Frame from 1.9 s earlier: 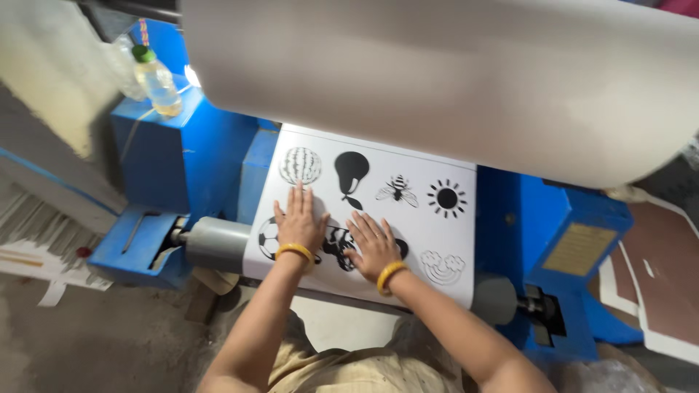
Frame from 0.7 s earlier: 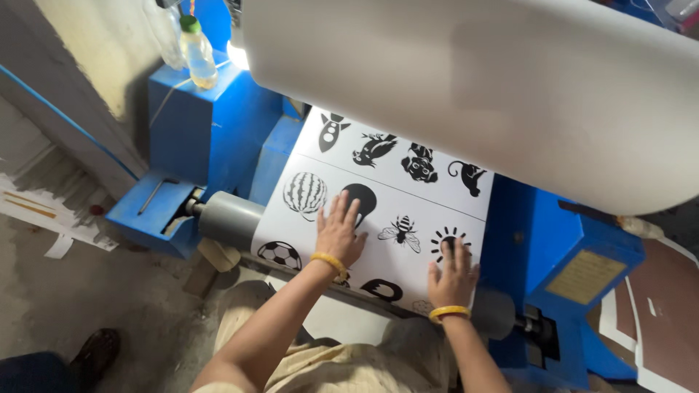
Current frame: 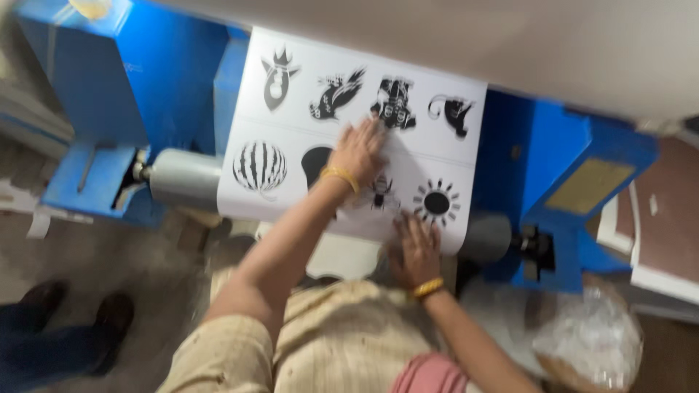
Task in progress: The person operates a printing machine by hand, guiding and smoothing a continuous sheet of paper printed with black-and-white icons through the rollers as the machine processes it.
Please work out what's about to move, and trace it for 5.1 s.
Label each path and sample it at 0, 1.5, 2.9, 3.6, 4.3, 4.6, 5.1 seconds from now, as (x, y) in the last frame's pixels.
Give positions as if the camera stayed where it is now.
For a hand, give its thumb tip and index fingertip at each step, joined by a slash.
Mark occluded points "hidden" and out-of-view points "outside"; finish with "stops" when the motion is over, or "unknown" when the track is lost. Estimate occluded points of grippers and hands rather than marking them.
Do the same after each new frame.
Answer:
continuous white paper sheet printed with black icons: (355, 142) (375, 106) (372, 71) (386, 59) (388, 26) (390, 20) outside
left hand: (387, 158)/(387, 123) (316, 150)/(287, 119) (311, 77)/(295, 48) (332, 93)/(309, 64) (319, 97)/(293, 64) (316, 84)/(294, 62) (349, 58)/(338, 23)
right hand: (392, 249)/(398, 221) (477, 122)/(508, 102) (351, 141)/(352, 108) (430, 47)/(448, 22) (434, 109)/(441, 82) (421, 87)/(430, 54) (350, 47)/(341, 16)

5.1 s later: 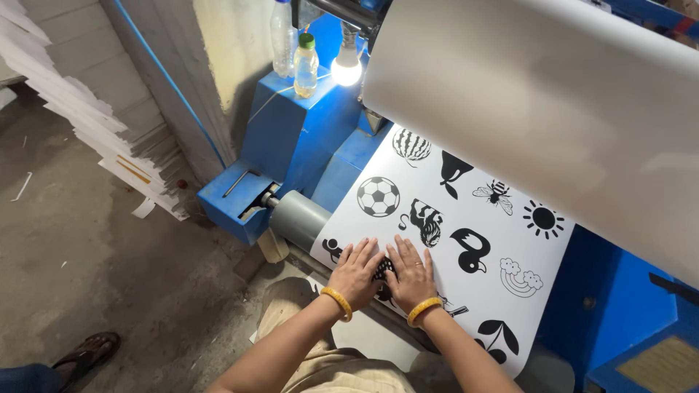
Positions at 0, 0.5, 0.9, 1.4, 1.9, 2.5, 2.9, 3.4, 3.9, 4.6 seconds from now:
continuous white paper sheet printed with black icons: (448, 242) (443, 232) (443, 220) (432, 218) (430, 217) (439, 212) (438, 215) (429, 213) stops
left hand: (380, 282)/(382, 248) (370, 282)/(379, 253) (385, 256)/(389, 234) (480, 280)/(491, 257) (396, 181)/(392, 158) (375, 213)/(366, 189) (368, 227)/(359, 199) (394, 222)/(385, 193) (478, 275)/(495, 253) (379, 186)/(382, 166)
right hand: (386, 271)/(388, 242) (469, 214)/(490, 194) (488, 285)/(507, 267) (440, 315)/(446, 291) (446, 323)/(452, 302) (366, 229)/(378, 197) (448, 197)/(469, 173) (495, 265)/(526, 249) (428, 307)/(439, 283) (428, 295)/(434, 271)

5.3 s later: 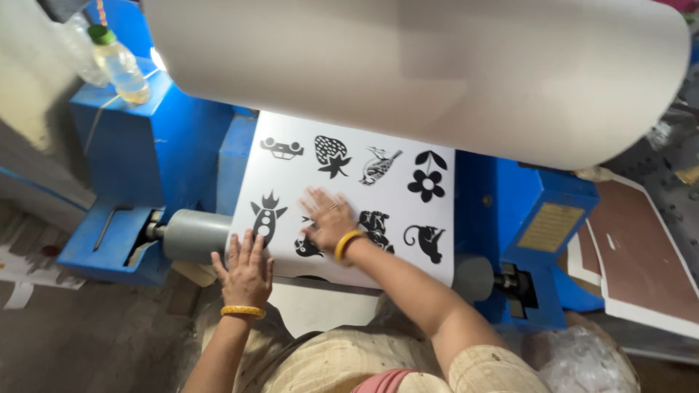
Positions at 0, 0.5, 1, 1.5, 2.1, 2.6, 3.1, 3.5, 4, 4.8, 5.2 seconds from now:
continuous white paper sheet printed with black icons: (347, 203) (347, 207) (346, 212) (348, 217) (346, 213) (350, 211) (353, 213) (354, 213) (349, 212) stops
left hand: (270, 259)/(259, 236) (285, 256)/(273, 233) (362, 250)/(363, 224) (419, 258)/(429, 232) (367, 189)/(362, 162) (284, 217)/(271, 195) (273, 257)/(259, 233) (279, 259)/(264, 235) (341, 246)/(338, 218) (358, 201)/(355, 171) (296, 209)/(277, 181)
right hand: (301, 230)/(301, 198) (430, 216)/(447, 195) (394, 282)/(393, 257) (385, 310)/(379, 292) (386, 306)/(381, 293) (388, 241)/(402, 215) (292, 244)/(291, 213) (383, 195)/(395, 170) (410, 283)/(418, 257) (379, 314)/(379, 293) (367, 307)/(365, 281)

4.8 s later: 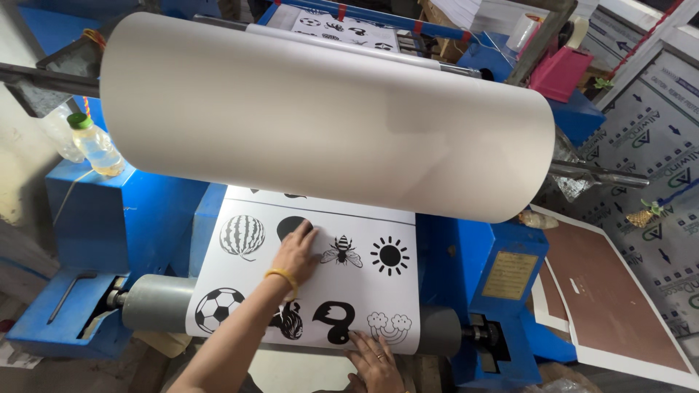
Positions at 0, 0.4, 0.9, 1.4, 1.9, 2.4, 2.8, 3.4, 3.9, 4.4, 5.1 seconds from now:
left hand: (320, 257)/(316, 228) (258, 270)/(239, 243) (248, 331)/(221, 300) (245, 344)/(224, 312) (262, 331)/(247, 295) (349, 322)/(353, 292) (369, 314)/(378, 286) (260, 276)/(250, 253) (242, 325)/(229, 297) (237, 346)/(223, 318) (325, 326)/(319, 292)
right hand: (348, 376)/(347, 353) (334, 370)/(332, 341) (279, 339)/(278, 301) (292, 269)/(299, 239) (394, 292)/(407, 268) (351, 367)/(352, 333) (349, 382)/(346, 350) (343, 381)/(337, 348) (275, 319)/(271, 287) (308, 261)/(311, 234) (377, 346)/(358, 318)

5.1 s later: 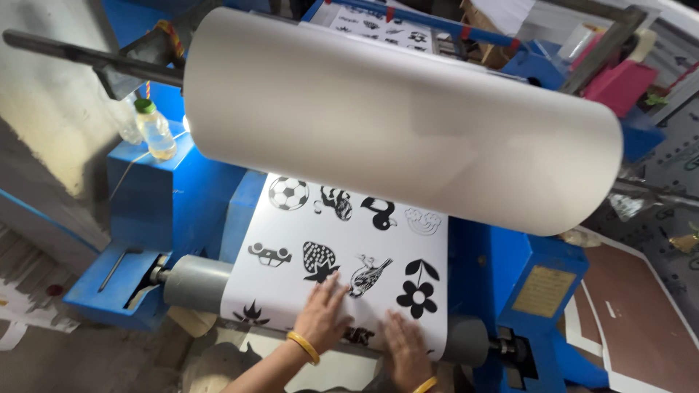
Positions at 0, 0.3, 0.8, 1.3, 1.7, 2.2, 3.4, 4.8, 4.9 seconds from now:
continuous white paper sheet printed with black icons: (341, 267) (342, 267) (339, 269) (340, 269) (343, 267) (344, 268) (337, 273) (356, 257) (356, 257)
left hand: (350, 321)/(347, 286) (389, 336)/(402, 304) (401, 301)/(412, 271) (302, 243)/(293, 220) (272, 291)/(260, 266) (267, 319)/(253, 291) (392, 302)/(395, 272) (291, 269)/(285, 243) (291, 281)/(283, 254)
right hand: (400, 347)/(382, 316) (361, 355)/(364, 332) (364, 356)/(361, 331) (367, 336)/(380, 303) (319, 301)/(325, 269) (317, 244)/(321, 214) (362, 339)/(367, 311) (332, 318)/(335, 288) (323, 322)/(324, 289)

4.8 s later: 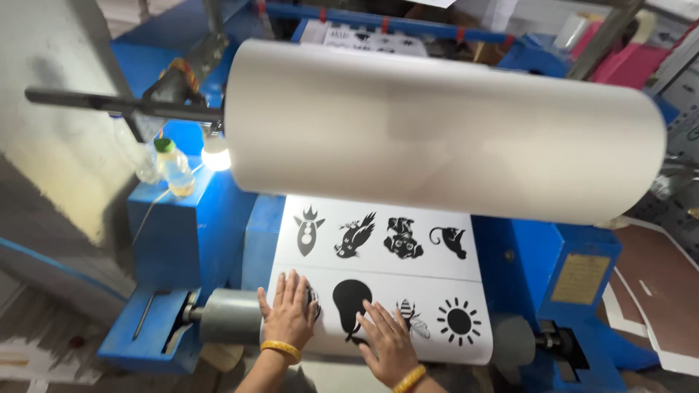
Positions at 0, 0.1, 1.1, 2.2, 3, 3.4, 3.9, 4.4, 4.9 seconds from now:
continuous white paper sheet printed with black icons: (377, 282) (378, 282) (387, 274) (376, 265) (376, 265) (374, 264) (373, 266) (370, 271) (368, 272)
left hand: (313, 302)/(302, 276) (315, 315)/(303, 288) (323, 346)/(317, 313) (330, 342)/(328, 311) (340, 343)/(336, 312) (373, 345)/(375, 315) (374, 336)/(375, 307) (435, 302)/(432, 270) (389, 221)/(374, 199)
right hand: (362, 349)/(361, 317) (353, 354)/(349, 320) (430, 350)/(436, 311) (348, 316)/(349, 281) (443, 246)/(451, 226) (452, 330)/(460, 303) (398, 351)/(403, 322) (425, 352)/(436, 320) (422, 345)/(430, 319)

